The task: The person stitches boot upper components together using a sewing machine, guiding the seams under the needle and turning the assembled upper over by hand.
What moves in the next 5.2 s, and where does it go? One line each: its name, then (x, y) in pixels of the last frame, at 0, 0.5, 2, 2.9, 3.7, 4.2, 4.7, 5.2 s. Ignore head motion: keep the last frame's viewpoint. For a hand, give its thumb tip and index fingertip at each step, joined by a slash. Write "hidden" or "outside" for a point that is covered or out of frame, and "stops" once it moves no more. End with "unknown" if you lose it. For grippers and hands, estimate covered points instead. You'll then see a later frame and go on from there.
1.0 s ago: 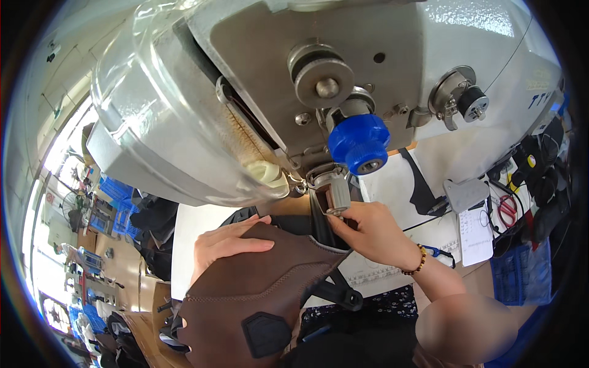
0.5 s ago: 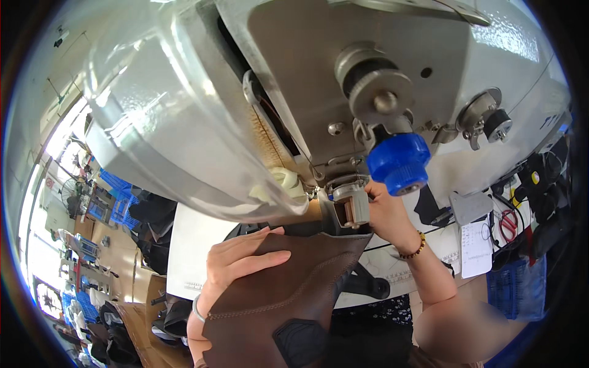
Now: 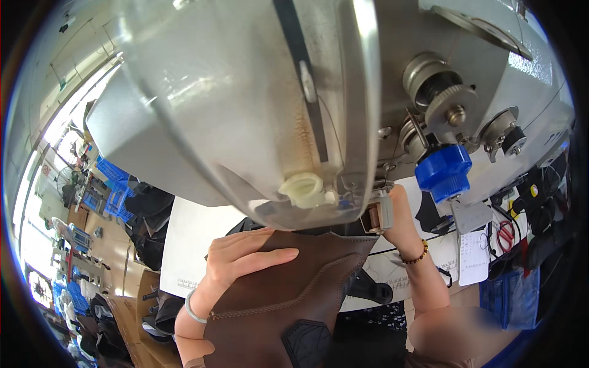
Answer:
brown and black boot upper: (281, 290) (278, 286) (250, 287) (257, 281) (175, 248) (184, 240) (243, 261) (253, 259)
left hand: (275, 262)/(292, 248) (274, 264)/(289, 237) (236, 287)/(238, 264) (241, 243)/(237, 235) (156, 210)/(160, 204) (162, 207)/(161, 210) (224, 242)/(226, 220) (257, 247)/(260, 227)
right hand: (354, 199)/(364, 209) (355, 196)/(366, 209) (303, 262)/(320, 268) (286, 312)/(286, 303) (310, 284)/(305, 268) (317, 276)/(310, 261) (298, 278)/(294, 268) (317, 293)/(313, 288)

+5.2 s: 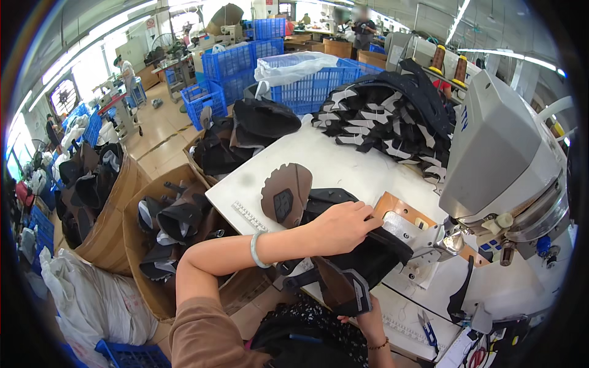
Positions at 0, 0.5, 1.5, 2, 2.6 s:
brown and black boot upper: (336, 239) (328, 228) (305, 213) (287, 190) (257, 106)
left hand: (362, 235)/(381, 222) (349, 309)/(373, 261) (277, 254)/(268, 230) (249, 216)/(244, 193) (262, 127)/(254, 106)
right hand: (349, 302)/(347, 296) (336, 305)/(331, 312) (335, 301)/(334, 303) stops

